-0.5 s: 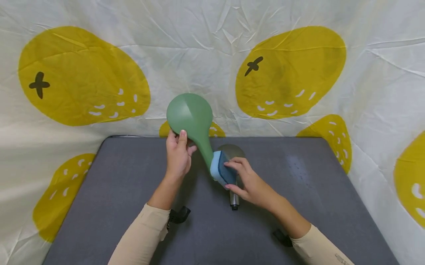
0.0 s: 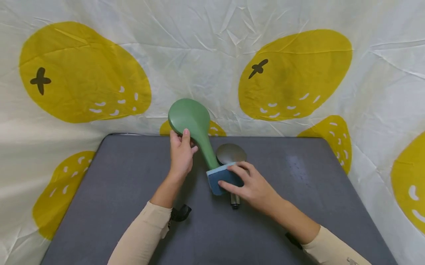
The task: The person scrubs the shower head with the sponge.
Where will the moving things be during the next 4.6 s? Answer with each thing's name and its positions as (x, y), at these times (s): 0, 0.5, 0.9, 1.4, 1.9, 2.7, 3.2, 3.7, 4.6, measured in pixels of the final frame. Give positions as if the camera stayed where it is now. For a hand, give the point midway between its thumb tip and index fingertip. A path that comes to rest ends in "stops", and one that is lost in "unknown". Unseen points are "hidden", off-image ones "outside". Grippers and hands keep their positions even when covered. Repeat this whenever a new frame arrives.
green shower head: (196, 132) (196, 134) (201, 134) (203, 141) (202, 145) (200, 144) (198, 147) (195, 153) (192, 170)
blue sponge: (222, 179) (216, 180) (230, 180) (218, 193) (232, 192) (235, 195) (232, 198) (256, 185) (276, 158)
left hand: (189, 126) (187, 128) (193, 128) (195, 135) (192, 139) (191, 138) (185, 139) (186, 146) (188, 160)
right hand: (230, 186) (224, 187) (241, 185) (226, 200) (241, 196) (245, 198) (243, 203) (265, 189) (286, 164)

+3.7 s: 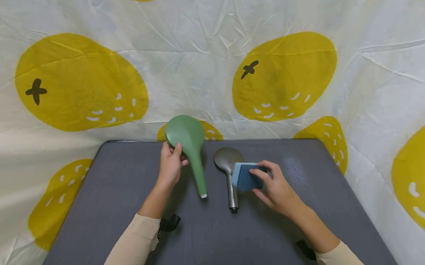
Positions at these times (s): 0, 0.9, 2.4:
green shower head: (191, 149) (189, 167) (183, 174)
blue sponge: (248, 177) (269, 152) (272, 156)
left hand: (182, 142) (185, 158) (176, 164)
right hand: (257, 181) (278, 158) (280, 159)

